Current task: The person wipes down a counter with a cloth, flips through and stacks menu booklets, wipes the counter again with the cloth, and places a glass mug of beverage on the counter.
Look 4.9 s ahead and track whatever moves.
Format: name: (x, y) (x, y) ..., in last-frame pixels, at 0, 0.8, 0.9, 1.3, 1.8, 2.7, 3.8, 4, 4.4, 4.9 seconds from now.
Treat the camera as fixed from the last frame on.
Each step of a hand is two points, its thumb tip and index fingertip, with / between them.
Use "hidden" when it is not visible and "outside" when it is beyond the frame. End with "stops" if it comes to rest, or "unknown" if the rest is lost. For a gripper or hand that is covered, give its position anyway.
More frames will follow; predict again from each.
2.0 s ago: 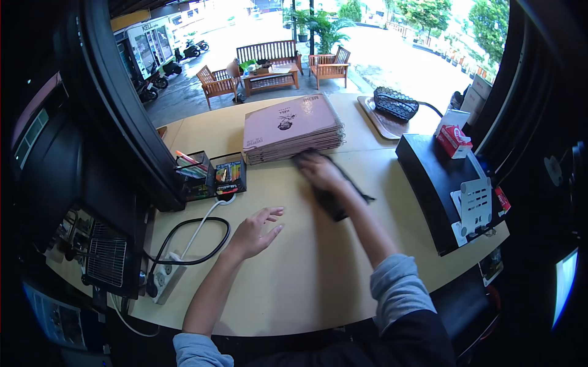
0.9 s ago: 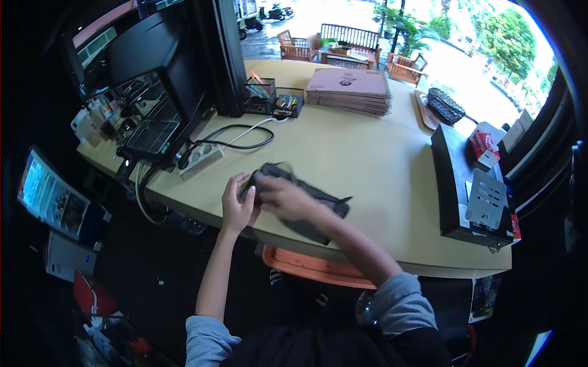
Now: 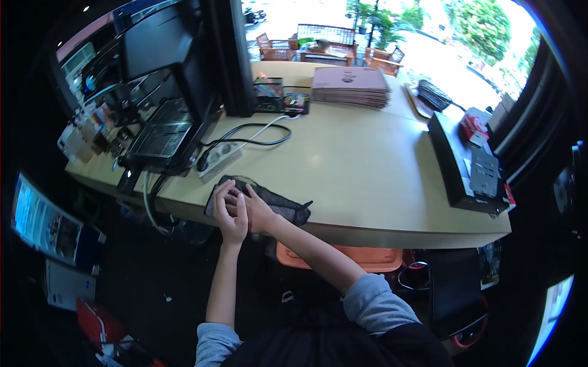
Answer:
dark gray cloth: (260, 204) (409, 154) (415, 149) (422, 195) (412, 216) (509, 229) (419, 161) (362, 143) (330, 154) (278, 202)
left hand: (239, 196)/(232, 183) (387, 188)/(381, 175) (388, 188)/(381, 175) (384, 187)/(379, 175) (421, 193)/(423, 179) (461, 203)/(462, 190) (322, 172)/(316, 151) (288, 170)/(282, 152) (215, 179)/(210, 167) (240, 194)/(233, 183)
right hand: (237, 222)/(222, 205) (397, 140)/(400, 130) (408, 132)/(413, 125) (409, 192)/(406, 174) (390, 224)/(387, 208) (508, 229)/(508, 224) (415, 143)/(420, 136) (339, 143)/(335, 132) (302, 154)/(301, 138) (247, 224)/(240, 202)

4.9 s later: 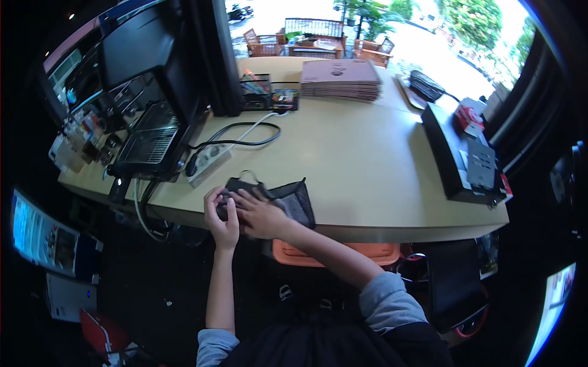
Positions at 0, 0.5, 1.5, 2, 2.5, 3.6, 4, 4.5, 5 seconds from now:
dark gray cloth: (270, 204) (436, 211) (338, 233) (346, 242) (373, 255) (384, 153) (353, 185) (385, 144) (270, 162)
left hand: (229, 199)/(222, 188) (319, 209)/(317, 194) (316, 223)/(317, 222) (309, 190)/(308, 187) (340, 241)/(345, 231) (351, 158)/(342, 146) (336, 154)/(327, 134) (242, 170)/(231, 153) (195, 170)/(179, 150)
right hand: (240, 228)/(231, 206) (425, 200)/(435, 190) (362, 229)/(352, 196) (404, 209)/(412, 204) (429, 191)/(427, 182) (418, 169)/(411, 161) (360, 164)/(364, 145) (371, 146)/(375, 133) (266, 179)/(261, 155)

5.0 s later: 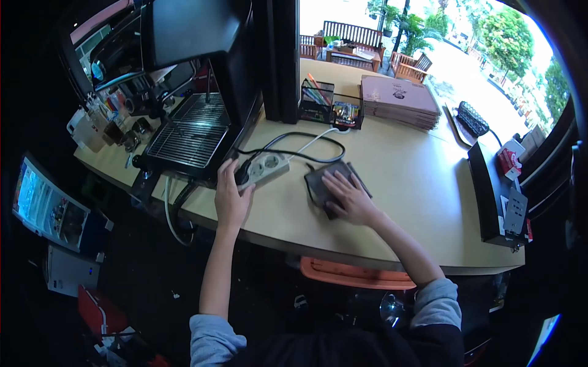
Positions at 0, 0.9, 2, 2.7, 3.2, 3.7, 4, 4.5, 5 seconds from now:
dark gray cloth: (337, 188) (404, 230) (409, 266) (167, 326) (118, 276) (103, 196) (100, 165) (104, 158) (107, 159)
left hand: (252, 185)/(237, 160) (341, 243)/(337, 227) (364, 305)/(359, 292) (144, 331)/(143, 324) (100, 272)/(102, 267) (90, 196)/(92, 188) (90, 165)/(93, 158) (99, 150)/(99, 142) (104, 153)/(105, 144)
right hand: (330, 205)/(327, 178) (393, 238)/(403, 218) (406, 282)/(408, 270) (170, 314)/(162, 317) (112, 274)/(111, 258) (101, 195)/(99, 186) (98, 167)/(98, 157) (104, 138)/(112, 125) (106, 135)/(112, 125)

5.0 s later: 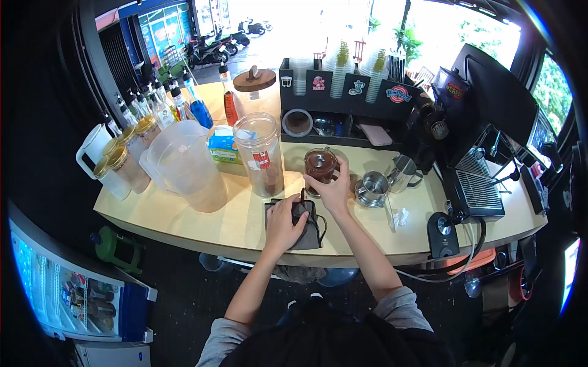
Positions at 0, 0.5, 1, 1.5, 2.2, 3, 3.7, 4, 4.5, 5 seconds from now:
glass mug of brown beverage: (320, 172) (329, 174) (371, 205) (456, 278) (510, 303) (531, 236) (527, 203) (522, 196) (517, 194) (516, 195)
left hand: (305, 214)/(298, 196) (305, 215)/(298, 197) (337, 204)/(335, 192) (468, 249)/(469, 250) (524, 284)/(521, 288) (536, 221)/(535, 225) (532, 195)/(532, 200) (528, 192)/(527, 198) (523, 191)/(522, 193) (524, 192)/(523, 195)
right hand: (307, 177)/(332, 158) (316, 182)/(340, 158) (363, 220)/(389, 186) (460, 301)/(481, 264) (515, 315)/(528, 291) (537, 245)/(541, 231) (533, 210)/(533, 197) (530, 202)/(528, 190) (526, 198)/(524, 189) (526, 199)/(522, 189)

